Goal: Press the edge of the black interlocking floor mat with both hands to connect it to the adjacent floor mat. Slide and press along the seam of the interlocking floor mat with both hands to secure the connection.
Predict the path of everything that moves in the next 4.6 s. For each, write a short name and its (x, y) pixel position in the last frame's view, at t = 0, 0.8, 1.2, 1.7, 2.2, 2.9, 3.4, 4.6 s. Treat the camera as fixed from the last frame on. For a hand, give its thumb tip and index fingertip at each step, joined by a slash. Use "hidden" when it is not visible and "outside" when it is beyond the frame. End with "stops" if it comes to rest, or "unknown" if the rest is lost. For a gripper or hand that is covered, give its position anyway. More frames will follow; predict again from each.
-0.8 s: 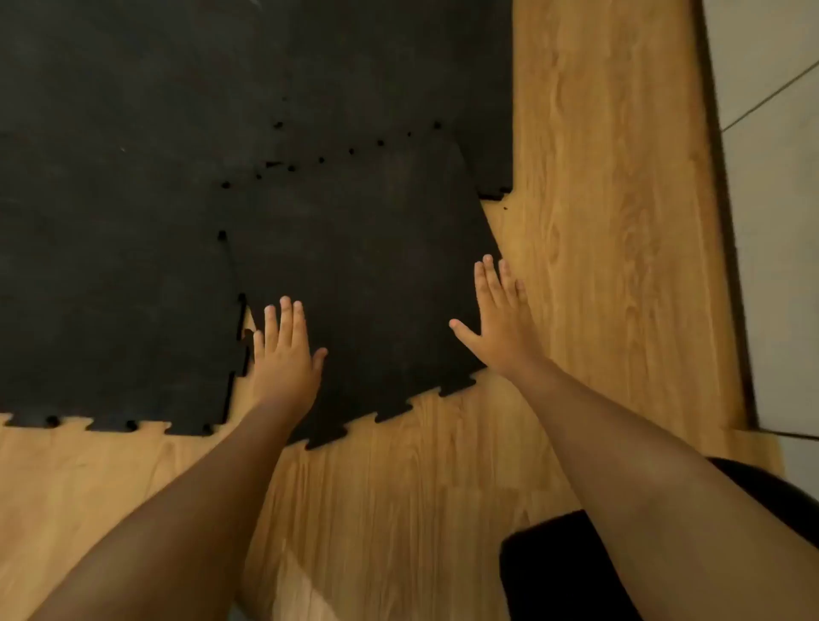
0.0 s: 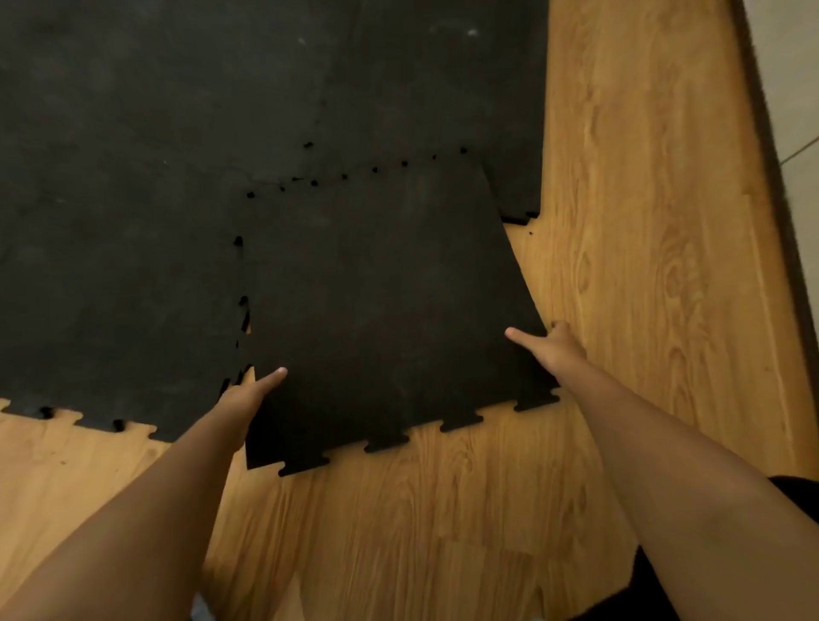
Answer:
black interlocking floor mat tile: (386, 302) (393, 322) (396, 326) (390, 335) (395, 330) (393, 314) (388, 295) (394, 297)
left hand: (282, 372)/(250, 394) (255, 324)/(227, 338) (274, 365)/(240, 368) (265, 378)/(229, 380) (264, 388)/(210, 355) (299, 398)/(232, 374) (298, 394)/(233, 374) (334, 317)/(263, 296)
right hand: (506, 330)/(550, 327) (542, 369)/(538, 402) (524, 388)/(539, 410) (515, 406)/(532, 428) (407, 390)/(424, 337) (298, 417)/(299, 336) (251, 364)/(234, 308) (281, 242)/(290, 187)

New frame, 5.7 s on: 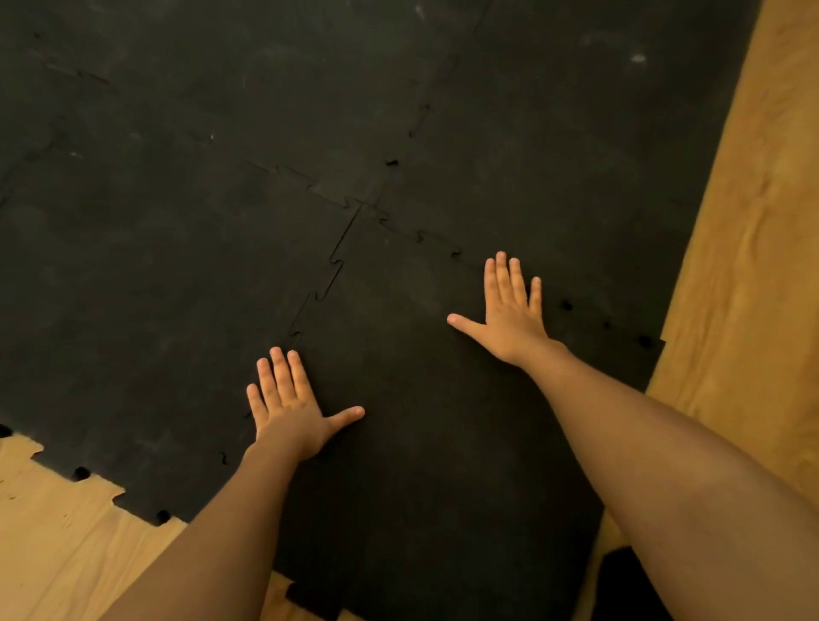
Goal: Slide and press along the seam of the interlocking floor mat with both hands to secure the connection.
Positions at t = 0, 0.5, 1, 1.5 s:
left hand: (365, 405)/(288, 350) (417, 355)/(389, 300) (510, 336)/(496, 270) (525, 383)/(539, 304)
right hand: (448, 320)/(492, 260) (526, 333)/(585, 290) (561, 354)/(635, 310) (544, 399)/(634, 336)

